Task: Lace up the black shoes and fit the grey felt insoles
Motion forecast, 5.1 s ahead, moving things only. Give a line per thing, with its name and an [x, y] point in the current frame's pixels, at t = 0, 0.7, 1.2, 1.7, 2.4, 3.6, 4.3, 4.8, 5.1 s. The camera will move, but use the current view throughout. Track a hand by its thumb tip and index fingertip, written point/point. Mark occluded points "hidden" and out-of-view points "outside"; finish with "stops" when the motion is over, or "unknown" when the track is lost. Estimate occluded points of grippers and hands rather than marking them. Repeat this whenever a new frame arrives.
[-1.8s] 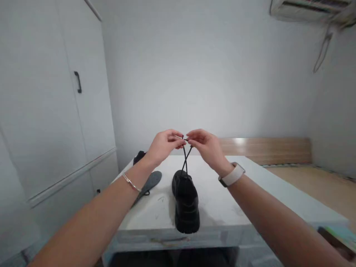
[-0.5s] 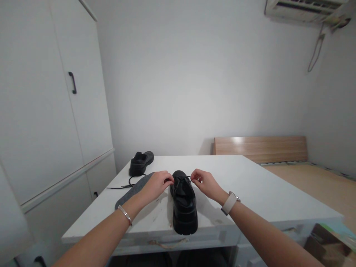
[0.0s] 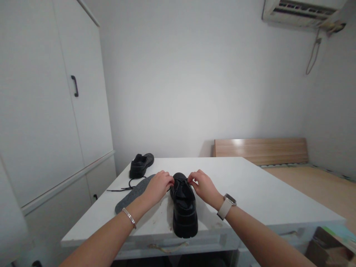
black shoelace: [182, 180] [181, 181] [181, 175] [181, 167] [179, 171] [182, 183] [182, 181] [181, 179] [180, 183]
left hand: [173, 184]/[174, 187] [179, 187]/[181, 180] [177, 179]/[180, 183] [185, 151]/[182, 153] [180, 157]/[176, 156] [174, 187]/[176, 190] [174, 190]/[180, 188] [181, 169]/[183, 173] [188, 175]/[187, 176]
right hand: [192, 182]/[188, 184] [188, 187]/[183, 184] [186, 180]/[183, 184] [179, 152]/[180, 152] [176, 160]/[177, 158] [189, 185]/[187, 187] [190, 189]/[183, 187] [186, 171]/[185, 172] [181, 168]/[182, 169]

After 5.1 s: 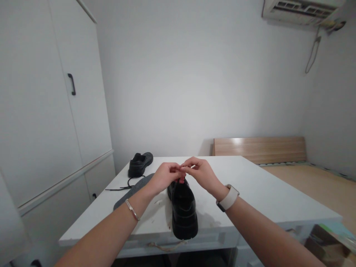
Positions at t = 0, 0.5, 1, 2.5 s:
left hand: [188, 173]/[187, 175] [180, 177]/[186, 179] [172, 177]/[170, 179] [180, 183]/[183, 182]
right hand: [180, 167]/[182, 168] [179, 173]/[181, 180] [191, 174]/[193, 177] [187, 181]/[183, 182]

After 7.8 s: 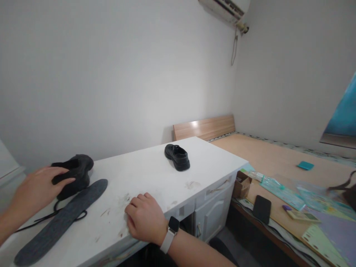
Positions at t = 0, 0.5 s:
black leather shoe: [73, 175] [117, 200]
left hand: [76, 178]/[66, 175] [111, 219]/[108, 215]
right hand: [127, 221]/[130, 217] [143, 207]/[138, 209]

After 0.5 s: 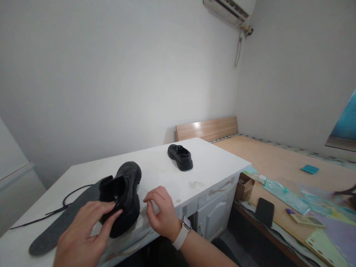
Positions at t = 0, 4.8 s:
black leather shoe: [122, 197] [118, 211]
grey felt insole: [68, 217] [96, 223]
left hand: [119, 214]/[116, 210] [83, 249]/[81, 243]
right hand: [149, 205]/[143, 207] [154, 257]/[146, 233]

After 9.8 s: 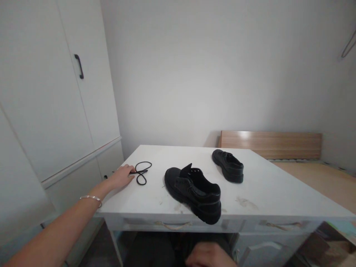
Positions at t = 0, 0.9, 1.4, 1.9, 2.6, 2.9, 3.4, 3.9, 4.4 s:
black leather shoe: [193, 193] [193, 193] [193, 193] [193, 193] [193, 193] [193, 193] [186, 209] [187, 207] [186, 205]
black shoelace: [141, 172] [169, 163] [184, 163] [182, 144] [168, 170] [206, 181] [182, 172] [185, 173] [180, 173]
left hand: [136, 173]/[137, 172] [183, 160]/[182, 157] [124, 106]/[125, 104] [112, 134]/[110, 129] [166, 162]/[166, 164] [174, 163]/[173, 168] [179, 175]/[183, 184] [169, 173]/[172, 173] [171, 179]/[174, 181]

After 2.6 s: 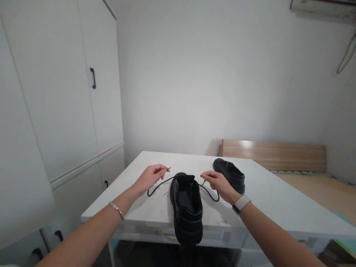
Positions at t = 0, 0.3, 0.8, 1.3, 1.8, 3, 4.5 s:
black leather shoe: [187, 208] [187, 208] [187, 219] [187, 219] [187, 216] [188, 215] [187, 219]
black shoelace: [170, 179] [208, 192] [183, 181] [187, 183] [182, 182] [188, 182] hidden
left hand: [168, 171]/[168, 173] [176, 172]/[175, 177] [181, 184]/[184, 194] [171, 182]/[173, 182] [173, 189]/[175, 191] [188, 191]/[186, 196] [182, 188]/[183, 191]
right hand: [202, 175]/[202, 177] [199, 177]/[201, 178] [195, 189]/[197, 187] [205, 186]/[206, 184] [195, 189]/[196, 192] [198, 192]/[199, 195] [192, 190]/[191, 192]

